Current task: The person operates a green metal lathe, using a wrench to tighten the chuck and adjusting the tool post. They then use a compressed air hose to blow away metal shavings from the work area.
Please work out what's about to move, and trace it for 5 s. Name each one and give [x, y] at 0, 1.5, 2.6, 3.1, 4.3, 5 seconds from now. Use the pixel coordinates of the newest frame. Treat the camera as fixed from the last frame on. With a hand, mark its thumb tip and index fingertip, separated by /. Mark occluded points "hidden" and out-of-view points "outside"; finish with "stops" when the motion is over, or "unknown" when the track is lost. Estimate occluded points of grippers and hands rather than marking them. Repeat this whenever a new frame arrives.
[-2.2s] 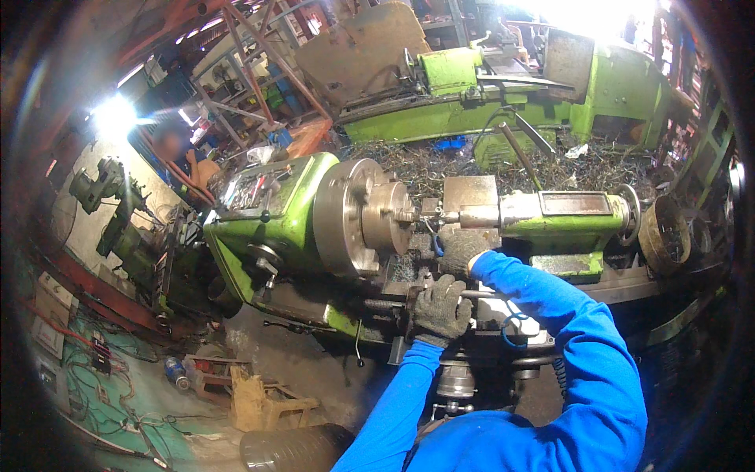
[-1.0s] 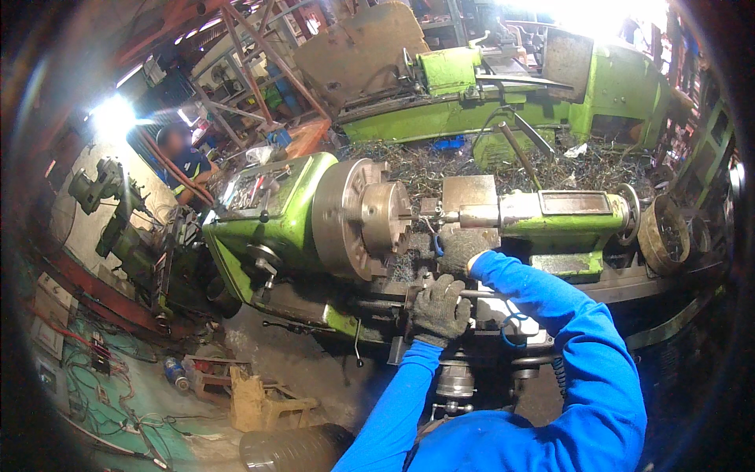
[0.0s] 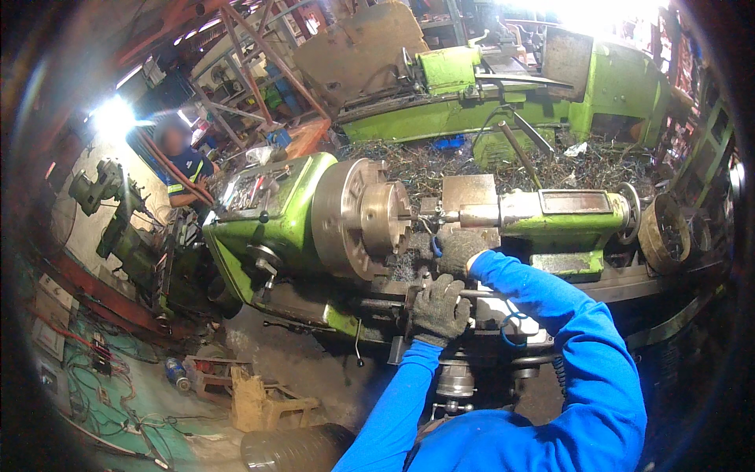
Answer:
blue air blow gun: [438, 248] [439, 247] [481, 291] stops
thin bent control lever: [357, 342] [357, 342] [357, 342] [357, 342] [357, 342] [374, 351]
left hand: [465, 301]/[458, 282] [466, 301]/[461, 281] [466, 302]/[452, 282] [449, 310]/[434, 294] [461, 303]/[449, 286] [378, 366]/[375, 372]
right hand: [440, 259]/[446, 244] [441, 259]/[447, 244] [583, 288]/[592, 265] [642, 216]/[644, 207] [641, 257]/[643, 247] outside

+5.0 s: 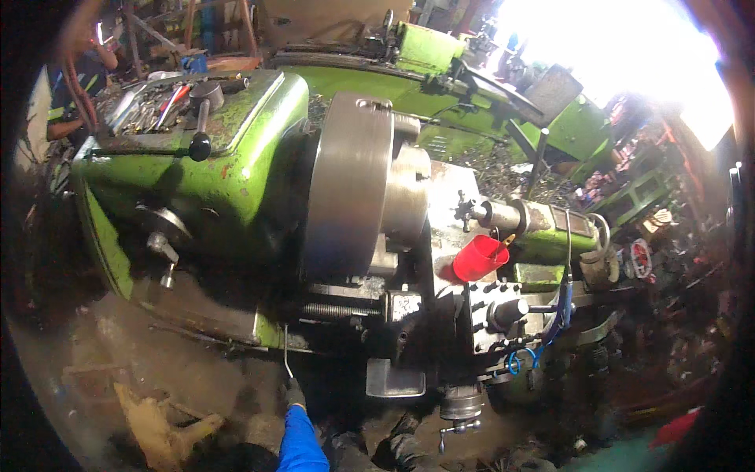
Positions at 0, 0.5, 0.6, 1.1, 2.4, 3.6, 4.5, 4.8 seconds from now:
T-handle chuck wrench: hidden hidden hidden hidden hidden [378, 352] [457, 326] [473, 280]
round steel lathe chuck: [368, 192] [368, 192] [368, 192] [368, 192] [368, 192] [386, 161] [378, 181] [372, 182]
gear lever with black knob: [201, 139] [201, 139] [201, 139] [209, 127] [160, 139] stops
left hand: [296, 376]/[288, 381] [285, 361]/[291, 373] [286, 361]/[292, 371] [224, 174]/[185, 147] [190, 304]/[193, 308] [375, 243]/[372, 177] [393, 157]/[369, 109] [382, 157]/[361, 107]
right hand: [524, 465]/[525, 459] [483, 471]/[482, 466] [478, 462]/[477, 459] [464, 425]/[463, 427] [439, 470]/[443, 466] [426, 409]/[435, 399] [467, 376]/[476, 375] [485, 326]/[496, 320]

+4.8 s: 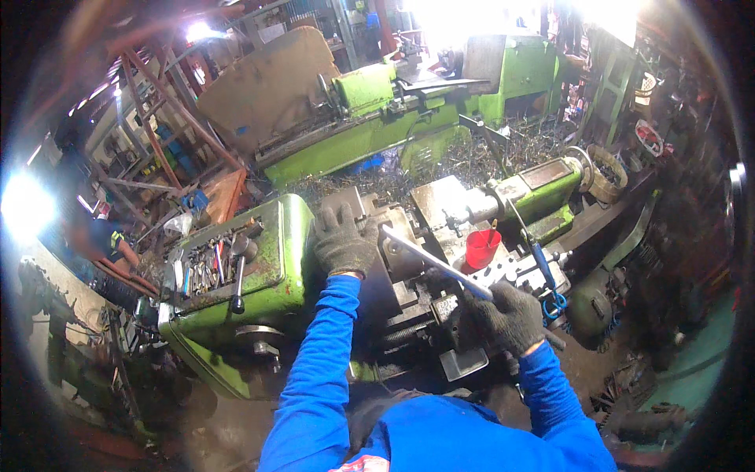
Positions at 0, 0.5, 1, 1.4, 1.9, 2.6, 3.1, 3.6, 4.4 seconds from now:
T-handle chuck wrench: [460, 278] [428, 198] [392, 189] [389, 187] [388, 178] [389, 182] [374, 182] [361, 227] [374, 185]
left hand: [373, 229]/[342, 205] [378, 205]/[355, 195] [382, 192]/[375, 163] [388, 188]/[383, 184] [387, 179]/[382, 176] [400, 189]/[379, 174] [411, 200]/[405, 192] [374, 187]/[367, 156] [379, 188]/[363, 164]
right hand: [480, 303]/[491, 295] [420, 210]/[425, 204] [404, 202]/[409, 201] [482, 227]/[488, 215] [478, 213]/[489, 206] [496, 162]/[498, 155] [437, 246]/[441, 243] [429, 246]/[428, 243] [417, 230]/[415, 235]

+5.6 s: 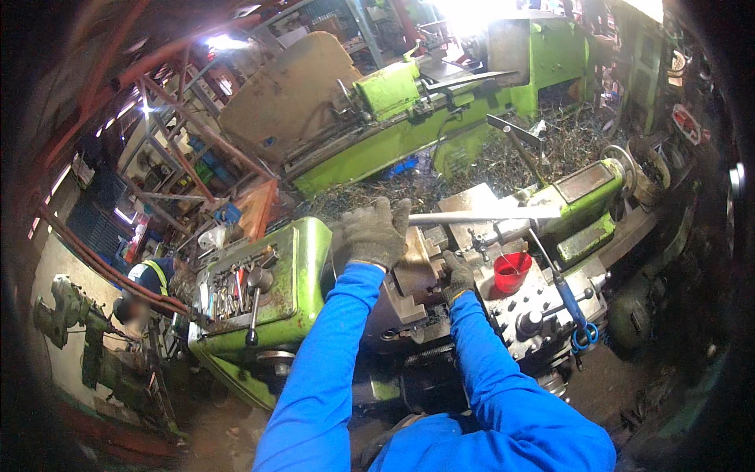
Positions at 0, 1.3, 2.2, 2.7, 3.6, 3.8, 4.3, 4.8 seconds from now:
T-handle chuck wrench: [407, 219] [363, 215] [362, 215] [362, 216] [359, 212] [337, 217] [336, 220] [344, 221]
small metal bushing: [444, 270] [469, 320] [481, 275] [477, 290] [586, 407] [576, 402] hidden hidden
left hand: [401, 213]/[380, 207] [395, 209]/[388, 203] [399, 200]/[389, 205] [398, 202]/[388, 209] [380, 199]/[373, 195] [359, 210]/[353, 197] [350, 217]/[345, 205] [355, 217]/[350, 210]
right hand: [444, 252]/[444, 253] [465, 325]/[470, 316] [479, 279]/[488, 272] [472, 291]/[483, 282] [580, 398]/[580, 401] [570, 395]/[571, 398] [548, 416]/[551, 418] [566, 371]/[573, 367]

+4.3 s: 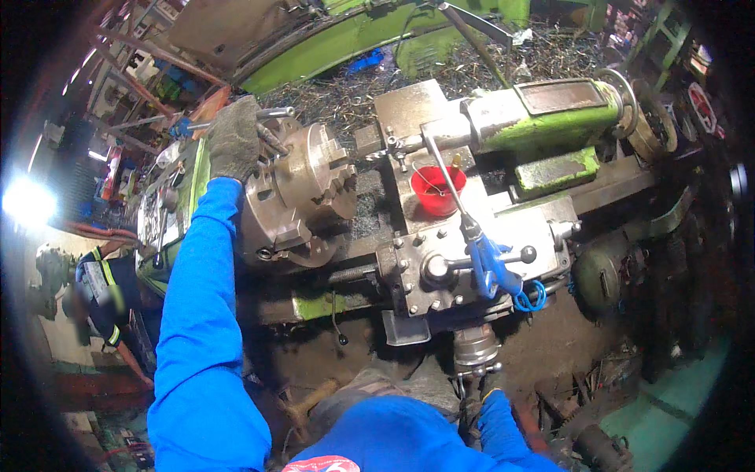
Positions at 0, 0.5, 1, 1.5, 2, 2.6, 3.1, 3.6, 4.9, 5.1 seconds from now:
T-handle chuck wrench: [236, 120] [235, 120] [230, 128] [234, 125] [239, 124] [248, 117] [251, 114] [238, 122] hidden hidden
small metal bushing: hidden hidden hidden hidden [554, 355] [452, 370] [449, 413] [550, 389] hidden hidden
left hand: [249, 115]/[249, 102] [246, 115]/[245, 108] [235, 123]/[235, 118] [235, 133]/[238, 116] [252, 119]/[252, 112] [272, 91]/[272, 102] [274, 90]/[275, 92] [264, 97]/[261, 94] [289, 85]/[285, 83] [269, 86]/[269, 85]
right hand: [490, 365]/[494, 366] [517, 320]/[526, 317] [525, 328]/[533, 326] [525, 313]/[534, 311] [549, 350]/[557, 345] [476, 374]/[468, 355] [426, 404]/[449, 401] [534, 381]/[555, 377] outside outside

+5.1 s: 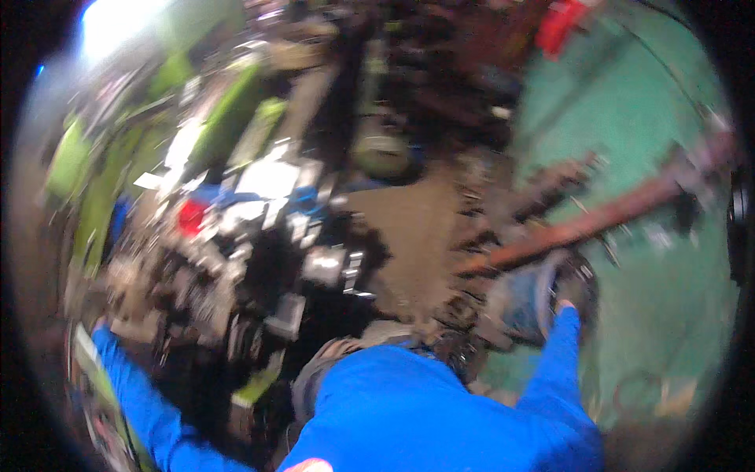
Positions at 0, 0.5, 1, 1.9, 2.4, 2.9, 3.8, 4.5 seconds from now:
T-handle chuck wrench: hidden [81, 301] [85, 300] [83, 305] [87, 307] [91, 303] [92, 303] [101, 314]
round steel lathe chuck: [139, 295] [139, 295] [139, 295] [137, 312] [138, 311] [141, 310] [145, 313] [128, 306]
small metal bushing: hidden hidden hidden [196, 308] [188, 318] [192, 311] [191, 308] [181, 248]
left hand: [76, 264]/[76, 269] [81, 268]/[84, 286] [99, 253]/[92, 275] [98, 260]/[95, 283] [98, 268]/[93, 285] [105, 272]/[98, 290] [104, 272]/[99, 293] [115, 280]/[106, 294]
right hand: [569, 263]/[570, 259] [534, 222]/[537, 213] [252, 305]/[231, 297] [194, 323]/[191, 306] [194, 303]/[185, 302] [192, 300]/[183, 306] [198, 301]/[189, 305] [176, 260]/[178, 244]

